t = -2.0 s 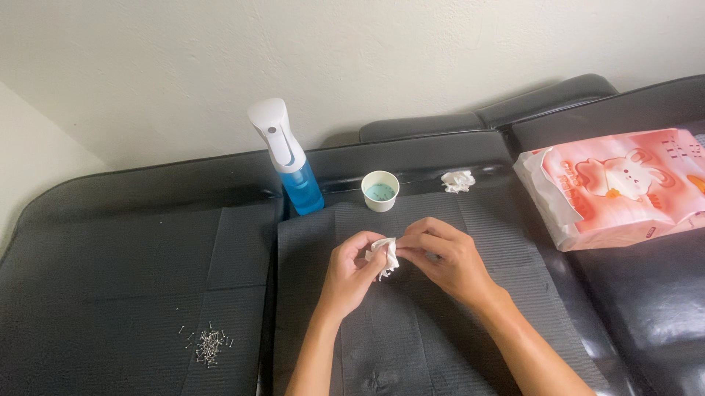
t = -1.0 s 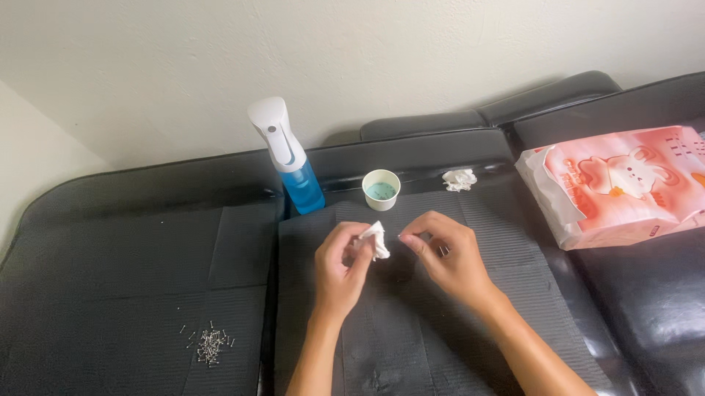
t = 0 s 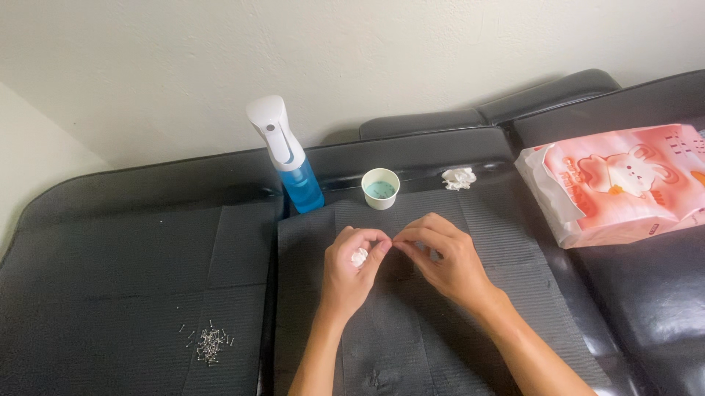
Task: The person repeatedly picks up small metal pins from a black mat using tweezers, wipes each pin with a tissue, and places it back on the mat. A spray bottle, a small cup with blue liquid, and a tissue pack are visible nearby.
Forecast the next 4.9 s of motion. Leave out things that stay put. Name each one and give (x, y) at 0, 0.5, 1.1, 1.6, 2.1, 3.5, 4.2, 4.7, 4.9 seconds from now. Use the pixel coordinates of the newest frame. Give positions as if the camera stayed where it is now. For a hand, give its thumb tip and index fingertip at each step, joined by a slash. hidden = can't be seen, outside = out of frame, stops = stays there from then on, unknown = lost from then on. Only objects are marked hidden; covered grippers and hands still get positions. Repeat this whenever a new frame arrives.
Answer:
crumpled white tissue: (359, 257) (350, 256) (199, 339) (157, 390) (168, 373) (349, 238) stops
metal tweezers: (443, 254) (443, 254) (443, 254) (443, 254) (443, 254) (443, 254) (423, 187) (382, 166) (379, 167)
small metal pin: (392, 241) (382, 235) (233, 303) (187, 354) hidden hidden hidden hidden hidden
left hand: (390, 239)/(388, 239) (378, 234)/(376, 234) (226, 311)/(227, 308) (183, 363)/(183, 360) (192, 335)/(203, 332) (357, 239)/(361, 221) (355, 227)/(363, 219) stops
right hand: (398, 243)/(395, 242) (398, 244)/(397, 222) (407, 239)/(400, 237) (407, 240)/(400, 240) (416, 234)/(405, 235) (434, 215)/(434, 213) (418, 180)/(425, 186) (379, 169)/(390, 168) (377, 170)/(388, 169)

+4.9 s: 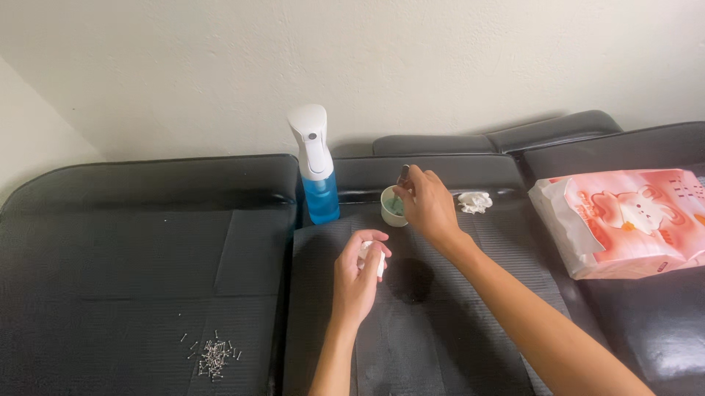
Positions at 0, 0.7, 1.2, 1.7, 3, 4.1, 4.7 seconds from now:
crumpled white tissue: (372, 256) (371, 259) (372, 260) (368, 256) (401, 258) (407, 263) (408, 267)
metal tweezers: (400, 187) (443, 238) (477, 257) hidden (529, 291) stops
left hand: (378, 248)/(386, 241) (379, 249)/(385, 243) (377, 251)/(384, 245) (371, 258)/(376, 234) (410, 261)/(404, 253) (412, 265)/(408, 257) (417, 266)/(412, 260)
right hand: (396, 189)/(406, 189) (435, 236)/(446, 235) (473, 262)/(473, 254) (444, 261)/(442, 255) (428, 257)/(427, 263) stops

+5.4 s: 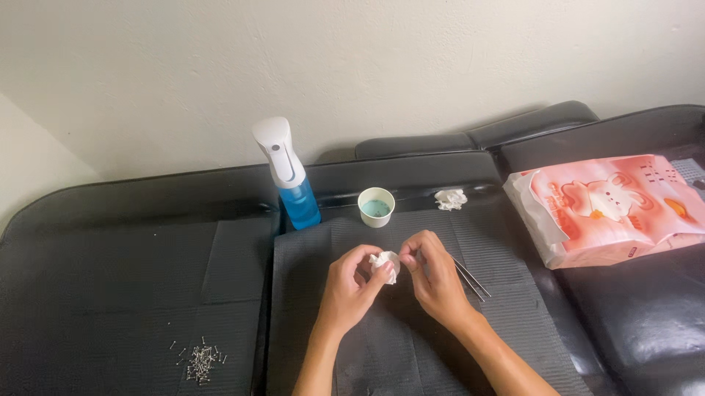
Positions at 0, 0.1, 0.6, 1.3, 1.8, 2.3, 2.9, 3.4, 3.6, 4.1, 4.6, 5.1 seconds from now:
right hand: (407, 252)/(407, 262) (402, 255)/(403, 263) (400, 258)/(400, 265) (416, 247)/(416, 252) (406, 254)/(409, 259) (395, 260)/(395, 261) (396, 262)/(398, 262) (398, 261)/(399, 264) (396, 261)/(399, 259) (400, 255)/(401, 254) (401, 254)/(402, 252) (410, 251)/(407, 250)

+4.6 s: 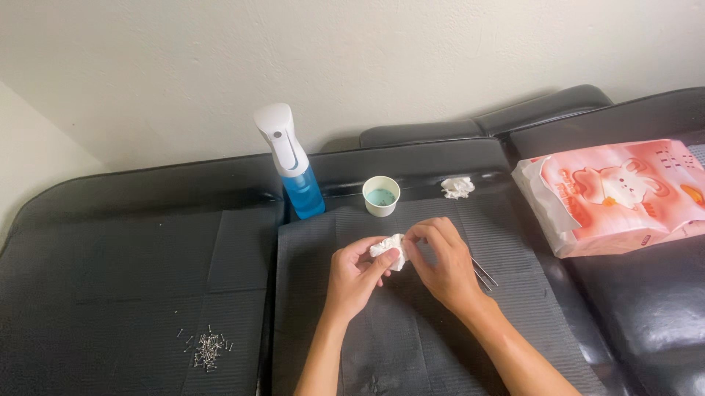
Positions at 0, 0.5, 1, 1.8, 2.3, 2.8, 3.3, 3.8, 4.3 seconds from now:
right hand: (406, 242)/(406, 240) (414, 239)/(411, 237) (406, 244)/(402, 246) (397, 249)/(397, 246) (412, 238)/(410, 238) (400, 252)/(402, 247) (399, 253)/(398, 248) (399, 256)/(401, 252) (432, 231)/(431, 233)

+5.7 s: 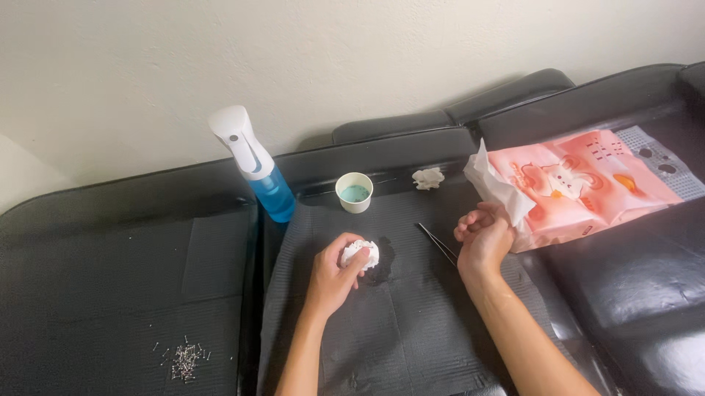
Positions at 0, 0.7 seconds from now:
crumpled white tissue: (360, 254) (344, 250)
left hand: (368, 250)/(367, 247) (351, 241)/(351, 239)
right hand: (497, 207)/(480, 206) (343, 168)/(347, 158)

